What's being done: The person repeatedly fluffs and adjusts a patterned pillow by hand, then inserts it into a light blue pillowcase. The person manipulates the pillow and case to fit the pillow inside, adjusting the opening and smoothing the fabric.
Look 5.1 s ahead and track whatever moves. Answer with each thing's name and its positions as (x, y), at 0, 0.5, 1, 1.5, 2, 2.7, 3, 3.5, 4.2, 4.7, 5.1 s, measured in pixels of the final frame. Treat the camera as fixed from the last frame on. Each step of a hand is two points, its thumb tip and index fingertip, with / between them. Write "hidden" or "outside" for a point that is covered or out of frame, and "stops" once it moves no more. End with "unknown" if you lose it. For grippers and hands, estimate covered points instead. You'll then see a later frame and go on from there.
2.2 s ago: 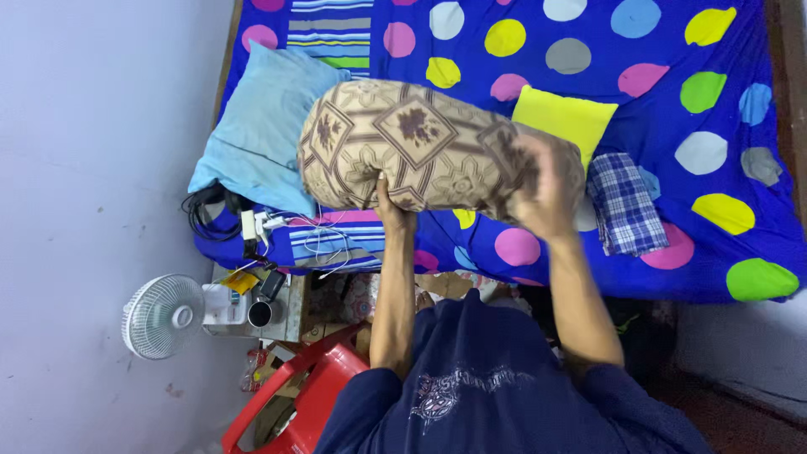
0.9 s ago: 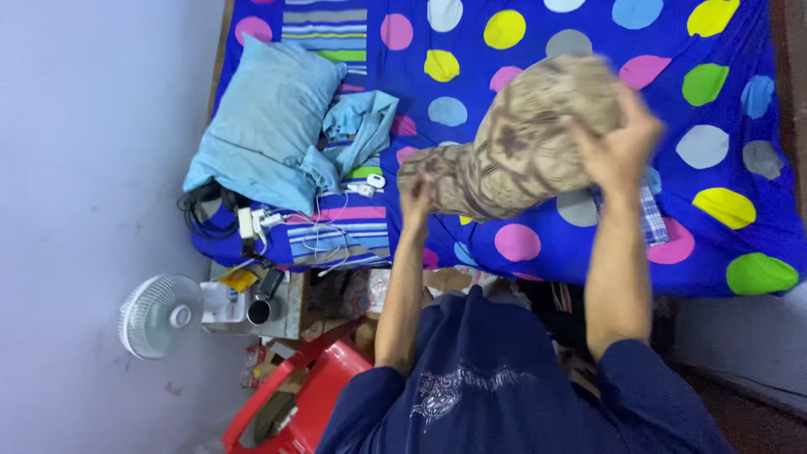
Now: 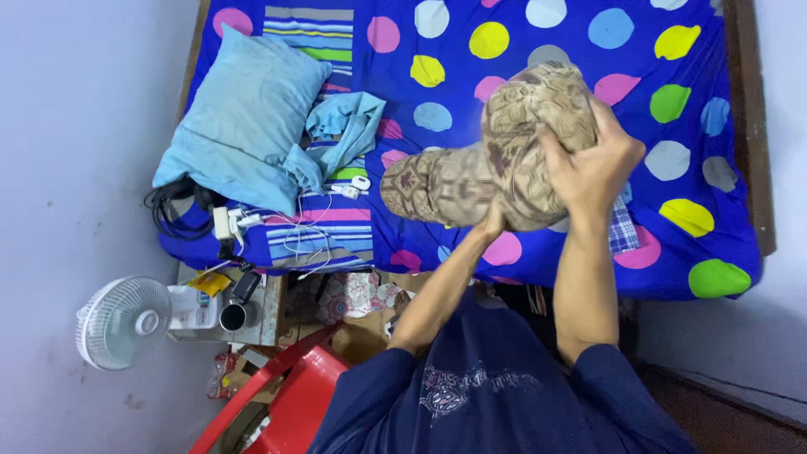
brown patterned bolster pillow: (504, 161) (513, 140) (532, 139) (467, 118) (403, 144) (383, 148) (369, 128) (390, 139) (379, 124) (378, 107) (381, 126)
left hand: (480, 173)/(471, 151) (454, 180)/(447, 162) (469, 180)/(478, 172) (482, 166)/(436, 133) (392, 162)/(375, 139) (346, 157)/(337, 134) (329, 179)/(298, 169) (395, 182)/(371, 167) (364, 177)/(351, 163) (355, 177)/(353, 158) (286, 178)/(320, 128)
right hand: (554, 127)/(587, 94) (578, 106)/(611, 66) (600, 89)/(653, 52) (463, 189)/(492, 122) (447, 163)/(429, 135) (457, 167)/(454, 137) (457, 140)/(454, 143) (541, 113)/(534, 82) (455, 169)/(452, 132) (501, 163)/(489, 141) (550, 178)/(529, 173)

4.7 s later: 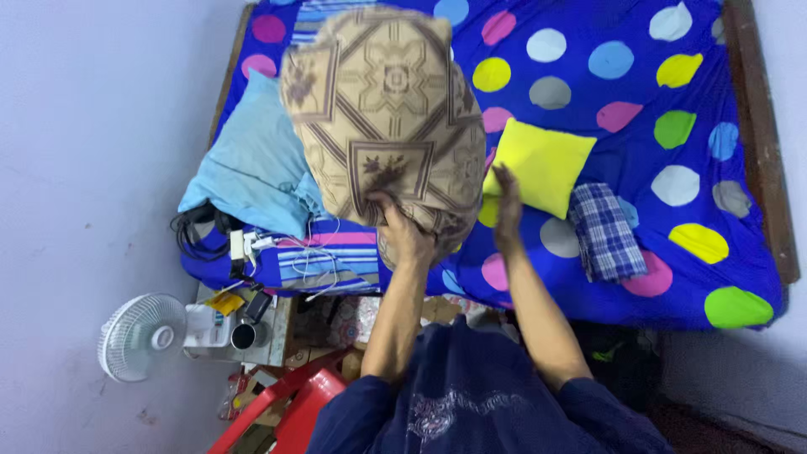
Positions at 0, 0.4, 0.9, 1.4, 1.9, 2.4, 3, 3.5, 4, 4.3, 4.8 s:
brown patterned bolster pillow: (393, 132) (398, 150) (516, 194) (499, 192) (528, 194) (538, 176) (548, 155) (479, 154) (437, 159) (415, 165) (399, 157)
left hand: (371, 196)/(371, 179) (308, 195)/(341, 151) (400, 202)/(413, 190) (501, 208)/(496, 181) (489, 209)/(500, 203) (494, 198)/(514, 198) (507, 225)/(476, 172) (453, 185)/(433, 162) (403, 180)/(388, 163) (387, 182)/(375, 171) (370, 170)/(361, 165)
right hand: (514, 184)/(503, 164) (565, 200)/(545, 195) (598, 171)/(619, 157) (561, 168)/(587, 152) (598, 158)/(619, 144) (616, 128)/(633, 112) (611, 89)/(638, 66) (542, 139)/(541, 76) (560, 114)/(512, 78) (495, 132)/(492, 106) (492, 155)/(467, 136)

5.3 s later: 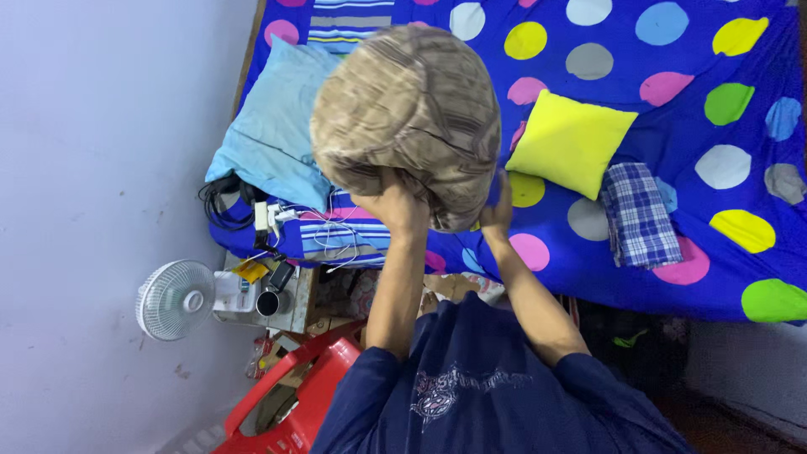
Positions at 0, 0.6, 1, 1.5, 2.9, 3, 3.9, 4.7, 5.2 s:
brown patterned bolster pillow: (414, 126) (384, 172) (421, 174) (457, 152) (557, 165) (587, 161) (515, 171) (517, 176) (507, 165)
left hand: (388, 153)/(368, 144) (321, 169)/(304, 156) (383, 155)/(370, 140) (455, 135)/(433, 115) (416, 154)/(407, 158) (462, 170)/(450, 159) (408, 158)/(389, 142) (375, 160)/(396, 98) (500, 191)/(446, 104)
right hand: (476, 196)/(496, 171) (520, 159)/(520, 158) (441, 189)/(430, 150) (539, 179)/(535, 162) (735, 163)/(753, 158) (709, 150)/(758, 151) (532, 177)/(576, 149) (592, 159)/(589, 160) (613, 140)/(541, 77)

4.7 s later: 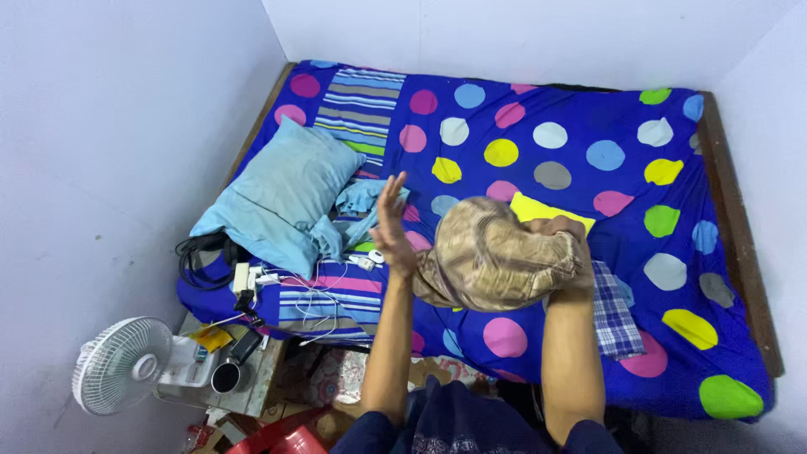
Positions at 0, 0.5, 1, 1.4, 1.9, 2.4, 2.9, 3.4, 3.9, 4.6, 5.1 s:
brown patterned bolster pillow: (489, 256) (487, 243) (436, 236) (435, 237) (432, 237) (420, 244) (413, 258) (429, 258) (433, 260) (448, 273) (441, 257)
left hand: (370, 228)/(391, 179) (480, 266)/(439, 189) (433, 243)/(385, 210) (427, 241)/(379, 214) (422, 240)/(374, 217) (409, 246)/(357, 221) (400, 260)/(350, 224) (384, 245)/(330, 216) (401, 251)/(384, 238) (416, 257)/(411, 244) (399, 246)/(380, 238)
right hand: (551, 247)/(548, 248) (573, 231)/(516, 178) (480, 233)/(460, 208) (485, 250)/(489, 225) (471, 257)/(454, 243) (457, 260)/(444, 246) (479, 231)/(450, 223) (462, 232)/(457, 215) (477, 250)/(455, 229) (453, 237)/(428, 209) (531, 223)/(494, 196)

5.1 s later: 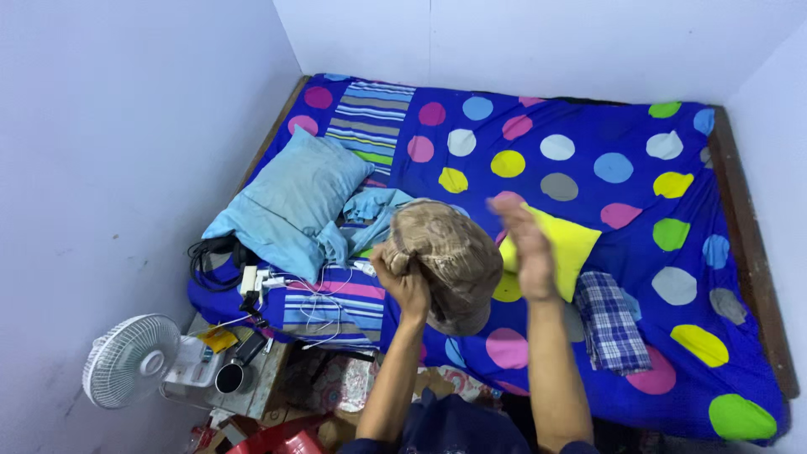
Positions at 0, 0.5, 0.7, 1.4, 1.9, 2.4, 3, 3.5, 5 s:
brown patterned bolster pillow: (450, 262) (430, 250) (431, 248) (401, 253) (428, 248) (460, 232) (447, 206) (411, 196) (562, 250)
left hand: (409, 250)/(390, 241) (391, 241)/(372, 239) (395, 241)/(376, 239) (356, 243)/(339, 246) (398, 235)/(381, 224) (358, 300)/(335, 289) (444, 266)/(441, 255) (423, 240)/(422, 235) (436, 250)/(436, 244)
right hand: (540, 229)/(504, 203) (542, 255)/(529, 237) (535, 261)/(525, 245) (474, 273)/(471, 260) (512, 280)/(508, 216) (503, 207)/(515, 192) (507, 224)/(532, 172) (560, 264)/(553, 243) (687, 265)/(728, 242)

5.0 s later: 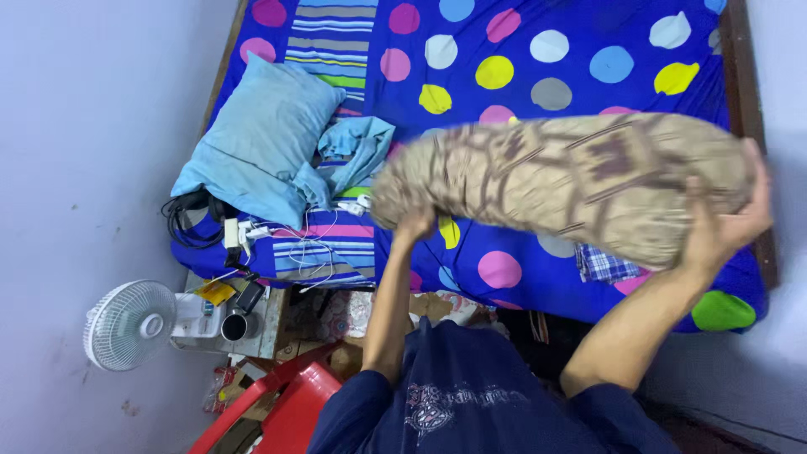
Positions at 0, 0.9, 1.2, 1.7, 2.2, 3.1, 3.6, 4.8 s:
brown patterned bolster pillow: (555, 179) (467, 210) (458, 191) (444, 205) (454, 183) (446, 162) (386, 177) (503, 145)
left hand: (419, 189)/(419, 182) (508, 238)/(448, 191) (429, 206)/(424, 190) (416, 193)/(396, 170) (419, 165)/(404, 148) (407, 165)/(377, 157) (340, 173)/(325, 163) (469, 195)/(465, 170)
right hand: (692, 188)/(742, 157) (468, 189)/(485, 139) (533, 124)/(527, 101) (516, 147)/(475, 145) (565, 191)/(557, 167) (485, 208)/(477, 196) (470, 203)/(461, 201) (496, 197)/(497, 188)

